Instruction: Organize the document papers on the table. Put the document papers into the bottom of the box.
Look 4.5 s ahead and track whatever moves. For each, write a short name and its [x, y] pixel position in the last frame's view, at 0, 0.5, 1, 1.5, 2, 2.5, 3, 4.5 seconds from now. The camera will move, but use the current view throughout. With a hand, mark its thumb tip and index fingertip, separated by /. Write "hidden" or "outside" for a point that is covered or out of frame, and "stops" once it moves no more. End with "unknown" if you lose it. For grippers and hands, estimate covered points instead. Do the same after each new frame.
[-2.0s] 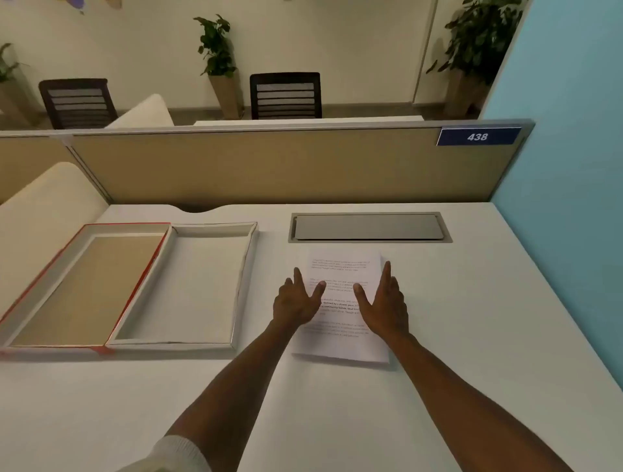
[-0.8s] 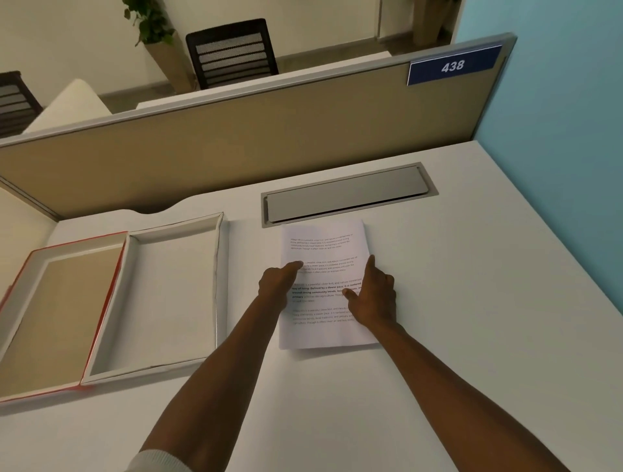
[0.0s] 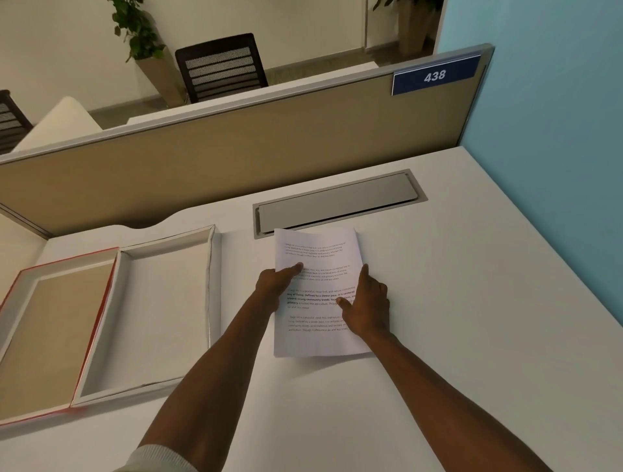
stack of printed papers: [319, 291] [323, 290] [320, 266] [312, 280] [312, 280] [315, 291] [313, 289] [113, 315]
left hand: [301, 268]/[292, 274] [298, 273]/[297, 272] [289, 273]/[287, 259] [263, 252]/[255, 238] [267, 255]/[264, 241] [270, 297]/[261, 270] [267, 308]/[265, 284] [106, 308]/[115, 299]
right hand: [337, 300]/[365, 267] [346, 266]/[374, 258] [352, 253]/[361, 247] [375, 232]/[368, 227] [347, 255]/[366, 230] [347, 287]/[363, 256] [359, 305]/[363, 281] [169, 294]/[190, 288]

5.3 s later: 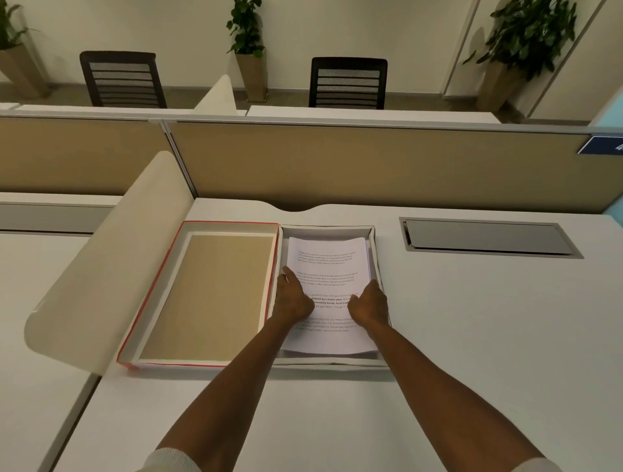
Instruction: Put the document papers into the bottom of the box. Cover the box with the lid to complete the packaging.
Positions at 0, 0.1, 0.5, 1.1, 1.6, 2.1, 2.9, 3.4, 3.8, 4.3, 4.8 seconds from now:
stack of printed papers: [330, 295] [331, 296] [328, 295] [328, 294] [327, 294] [307, 301] [307, 301] [307, 301] [307, 301] [307, 301] hidden
red and gold box lid: [209, 293] [209, 293] [209, 293] [209, 293] [209, 293] [209, 293] [220, 292] [205, 282] [240, 273] [267, 262] [302, 269]
left hand: [310, 299]/[285, 268] [310, 300]/[286, 268] [309, 297]/[283, 268] [305, 298]/[289, 272] [310, 292]/[290, 269] [293, 293]/[276, 270] [154, 322]/[142, 312] [132, 296]/[132, 268] [227, 282]/[210, 247] [205, 255]/[216, 261] [239, 286]/[260, 288]
right hand: [353, 299]/[366, 287] [354, 300]/[365, 290] [353, 294]/[364, 288] [351, 303]/[371, 276] [345, 300]/[359, 279] [317, 308]/[326, 289] [256, 364]/[259, 335] [220, 284]/[232, 267] [219, 211]/[229, 221] [272, 213]/[272, 215] [364, 226]/[350, 232]

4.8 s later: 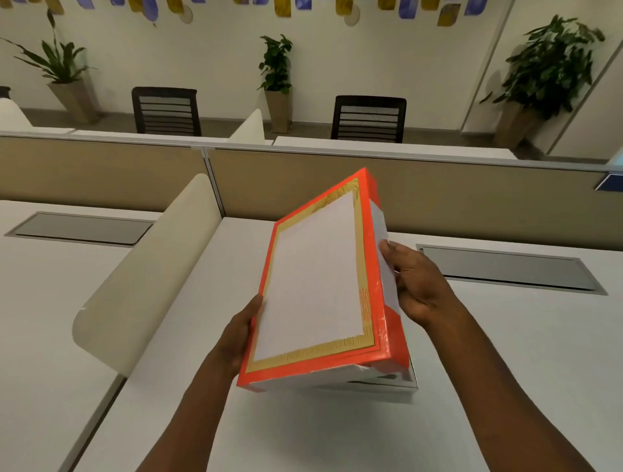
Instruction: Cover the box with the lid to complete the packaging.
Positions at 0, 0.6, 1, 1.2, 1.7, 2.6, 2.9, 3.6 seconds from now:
red and gold box lid: [321, 287] [348, 313] [351, 310] [349, 307] [347, 310] stops
left hand: [263, 298]/[282, 302] [297, 308]/[293, 299] [303, 305]/[298, 294] [302, 303]/[298, 293] [295, 304]/[297, 299] [321, 272]/[308, 254] [319, 277]/[307, 256] [285, 329]/[292, 314]
right hand: [383, 246]/[370, 252] [403, 314]/[398, 313] [401, 315]/[402, 310] [399, 313]/[400, 308] [395, 316]/[399, 310] [368, 276]/[384, 260] [367, 280]/[383, 264] [405, 332]/[404, 327]

